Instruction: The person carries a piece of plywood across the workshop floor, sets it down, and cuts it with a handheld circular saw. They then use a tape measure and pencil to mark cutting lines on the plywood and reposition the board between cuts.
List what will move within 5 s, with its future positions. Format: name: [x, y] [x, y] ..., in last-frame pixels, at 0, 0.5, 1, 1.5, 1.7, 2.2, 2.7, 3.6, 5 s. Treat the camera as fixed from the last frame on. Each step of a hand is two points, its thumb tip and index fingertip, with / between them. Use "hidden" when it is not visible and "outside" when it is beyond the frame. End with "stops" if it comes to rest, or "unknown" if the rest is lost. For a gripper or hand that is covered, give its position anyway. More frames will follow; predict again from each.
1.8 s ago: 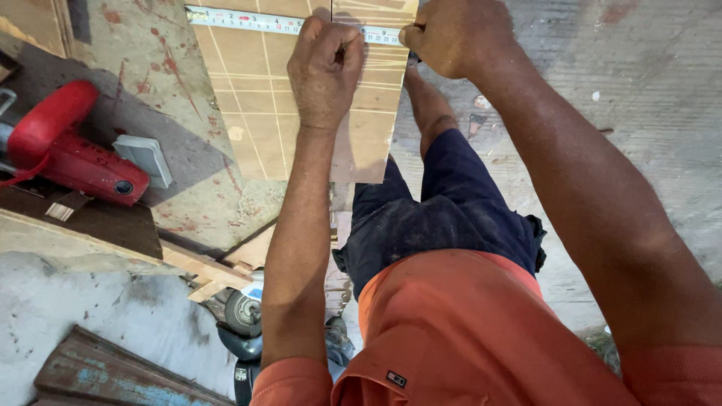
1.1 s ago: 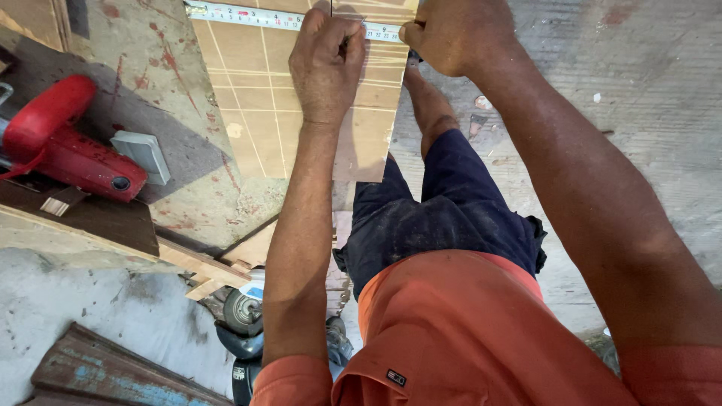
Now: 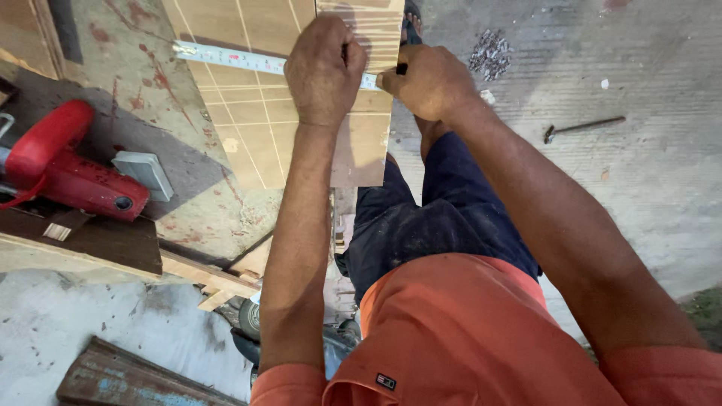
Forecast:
white and blue tape measure: [402, 74] [400, 73] [399, 73] [397, 73] [399, 74] [400, 65] [408, 63] [319, 93] [243, 168]
left hand: [354, 38]/[344, 40] [346, 34]/[338, 42] [351, 33]/[340, 44] [345, 28]/[336, 37] [347, 38]/[337, 43] [265, 115]/[261, 124] [254, 203]/[251, 204] [183, 219]/[186, 215] outside
right hand: [383, 81]/[393, 69] [379, 81]/[385, 67] [379, 82]/[388, 68] [378, 81]/[386, 67] [379, 81]/[387, 69] [381, 67]/[386, 52] [386, 64]/[390, 50] [297, 80]/[302, 72] [189, 161]/[206, 160]

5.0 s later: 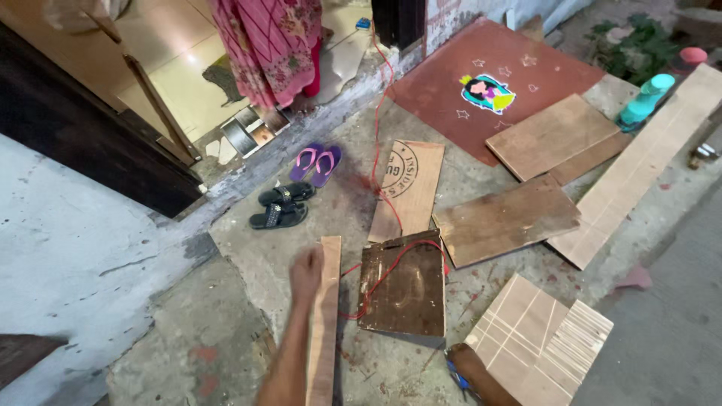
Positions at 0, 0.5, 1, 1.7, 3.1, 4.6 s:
white and blue tape measure: [458, 374] [445, 382] outside outside outside outside
blue and white pen: hidden hidden hidden outside outside [407, 370]
right hand: [438, 344]/[441, 352] [427, 348]/[426, 356] outside outside outside outside

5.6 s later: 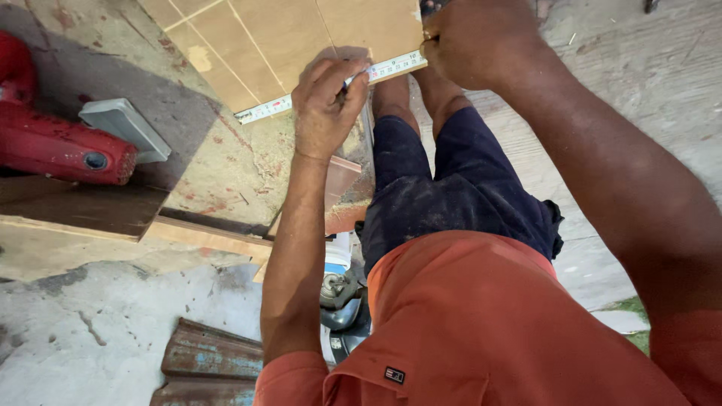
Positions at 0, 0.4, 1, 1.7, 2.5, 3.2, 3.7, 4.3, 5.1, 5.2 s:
white and blue tape measure: [433, 41] [426, 39] [423, 40] [419, 48] [417, 78] [417, 77] [418, 74] [418, 74] [423, 108] [426, 107]
blue and white pen: [353, 78] [354, 80] [354, 79] [348, 83] [348, 94] [346, 82] [350, 91] [347, 93] hidden hidden
left hand: [363, 78]/[360, 64] [362, 76]/[357, 67] [365, 73]/[362, 63] [360, 75]/[356, 66] [359, 82]/[357, 75] [359, 71]/[355, 62] [362, 79]/[360, 73] [363, 79]/[359, 73] [299, 101]/[293, 90] [296, 103]/[295, 94]
right hand: [429, 48]/[432, 34] [424, 47]/[425, 35] [420, 49]/[426, 39] [416, 54]/[419, 42] [409, 82]/[417, 70] [410, 79]/[419, 65] [411, 79]/[417, 66] [411, 77]/[420, 65] [414, 111]/[415, 105] [417, 110]/[419, 103]

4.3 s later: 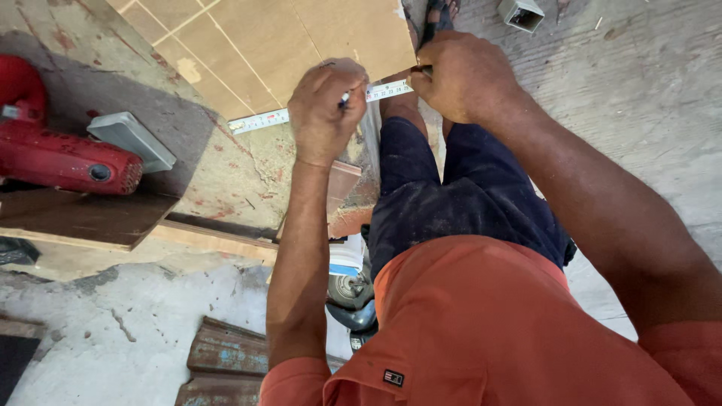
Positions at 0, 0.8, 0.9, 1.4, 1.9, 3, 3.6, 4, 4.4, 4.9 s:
white and blue tape measure: [422, 74] [429, 110] [431, 108] [425, 110] [389, 106] outside stops
long wooden T-square guide: [164, 232] [164, 232] [164, 232] [164, 232] [164, 232] [152, 221] [54, 178] outside outside outside
left hand: [361, 83]/[356, 77] [298, 109]/[292, 98] [295, 111]/[294, 102] [256, 135]/[273, 123] [322, 195]/[325, 181] [240, 208]/[213, 222] [351, 220]/[269, 232] [327, 7]/outside outside outside
right hand: [414, 79]/[424, 65] [418, 113]/[421, 107] [421, 113]/[424, 105] [414, 117]/[422, 107] [390, 138]/[382, 64] [203, 55]/[141, 1] outside outside outside [381, 70]/outside

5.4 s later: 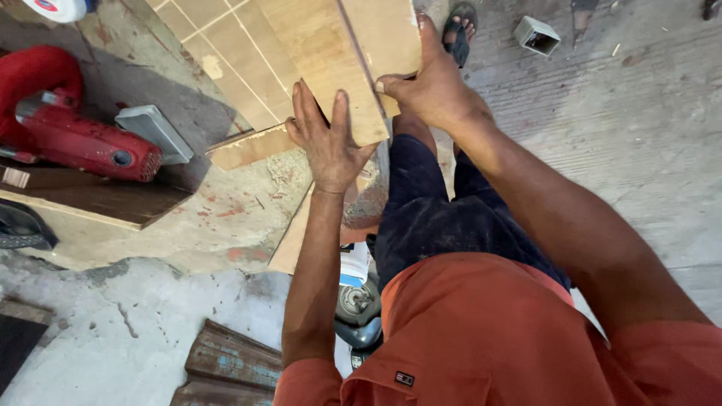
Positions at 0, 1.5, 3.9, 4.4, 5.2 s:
long wooden T-square guide: [322, 51] outside outside outside outside
left hand: [382, 140]/[344, 92] [376, 142]/[353, 87] outside outside outside
right hand: [381, 82]/[407, 15] [382, 82]/[404, 21] [380, 110]/[413, 45] [379, 109]/[409, 47] [371, 88]/[399, 17]

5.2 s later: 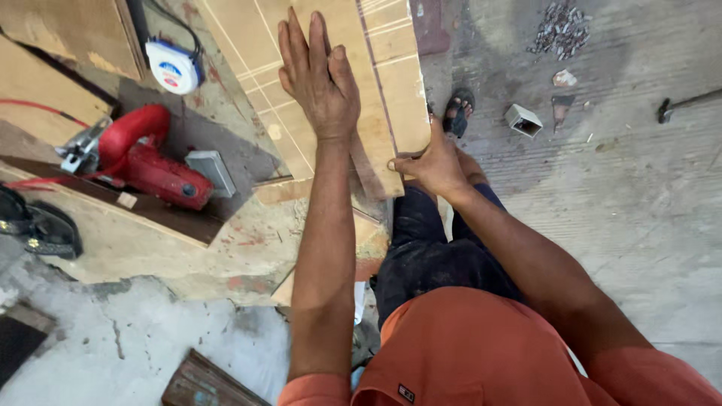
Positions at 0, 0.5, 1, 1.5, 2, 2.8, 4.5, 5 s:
long wooden T-square guide: [344, 62] [324, 46] [323, 44] [322, 35] stops
red circular saw with plywood base: [138, 160] [138, 160] [138, 160] [138, 160] [122, 194] outside [550, 204] [537, 187]
left hand: [341, 49]/[316, 14] [330, 32]/outside [341, 13]/outside [156, 58]/[145, 48] [104, 163]/[102, 158] outside outside unknown
right hand: [390, 162]/[416, 115] [389, 155]/[414, 108] [435, 82]/[467, 11] [473, 84]/[496, 39] [505, 131]/[512, 102] outside [571, 208]/[567, 197] [559, 192]/[554, 178]

